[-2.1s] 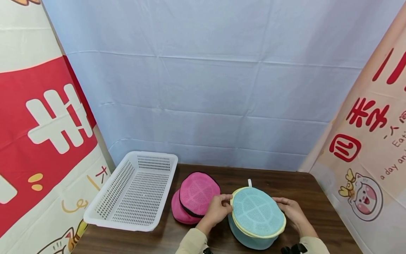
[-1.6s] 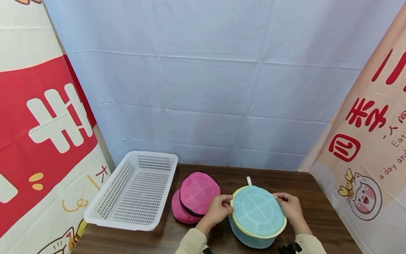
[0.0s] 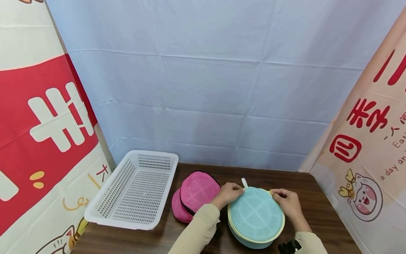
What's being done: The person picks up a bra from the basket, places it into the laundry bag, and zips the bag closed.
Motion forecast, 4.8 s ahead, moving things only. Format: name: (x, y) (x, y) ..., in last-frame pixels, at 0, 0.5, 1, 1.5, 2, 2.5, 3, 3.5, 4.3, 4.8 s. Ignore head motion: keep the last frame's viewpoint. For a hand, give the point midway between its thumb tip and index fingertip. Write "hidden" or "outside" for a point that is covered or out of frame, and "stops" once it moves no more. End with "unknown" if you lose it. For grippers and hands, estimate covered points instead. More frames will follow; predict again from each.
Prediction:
left hand: (247, 190) (246, 191) (241, 188) (236, 187) (237, 187) (238, 187) (240, 188) (243, 191) (255, 182) (254, 184)
right hand: (275, 191) (273, 192) (274, 195) (279, 198) (283, 200) (288, 203) (290, 204) (290, 202) (287, 199) (285, 198)

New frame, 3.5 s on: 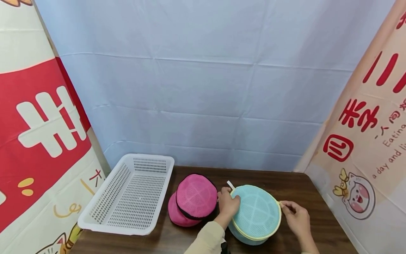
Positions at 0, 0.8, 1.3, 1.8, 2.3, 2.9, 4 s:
light blue mesh laundry bag with yellow zipper: (256, 214) (253, 213) (254, 215) (254, 220) (251, 221) (251, 216) (252, 209)
left hand: (239, 193) (251, 184) (250, 185) (248, 191) (244, 190) (238, 188) (232, 185)
right hand: (285, 203) (283, 200) (281, 199) (279, 199) (276, 200) (279, 203) (282, 202)

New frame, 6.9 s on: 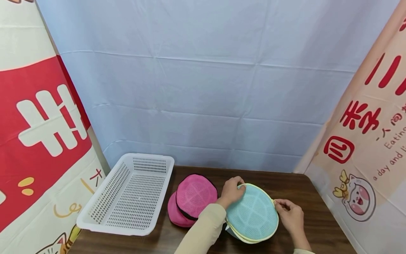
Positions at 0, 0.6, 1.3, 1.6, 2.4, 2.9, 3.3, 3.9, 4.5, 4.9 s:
left hand: (249, 185) (245, 185) (234, 186) (231, 187) (234, 187) (236, 183) (243, 180) (247, 181) (245, 184) (241, 184)

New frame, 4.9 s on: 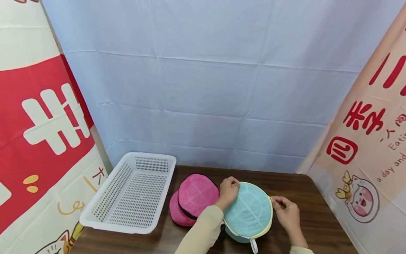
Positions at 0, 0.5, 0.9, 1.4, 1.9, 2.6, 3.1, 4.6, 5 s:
left hand: (243, 184) (241, 185) (240, 184) (238, 185) (234, 185) (234, 186) (236, 185) (248, 184) (251, 186)
right hand: (276, 199) (275, 200) (275, 201) (277, 202) (279, 204) (280, 207) (280, 207) (279, 203) (278, 202)

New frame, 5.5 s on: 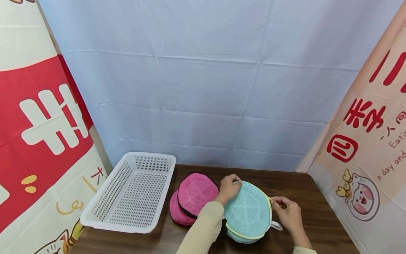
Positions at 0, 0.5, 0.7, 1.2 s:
left hand: (245, 182) (237, 180) (235, 180) (233, 181)

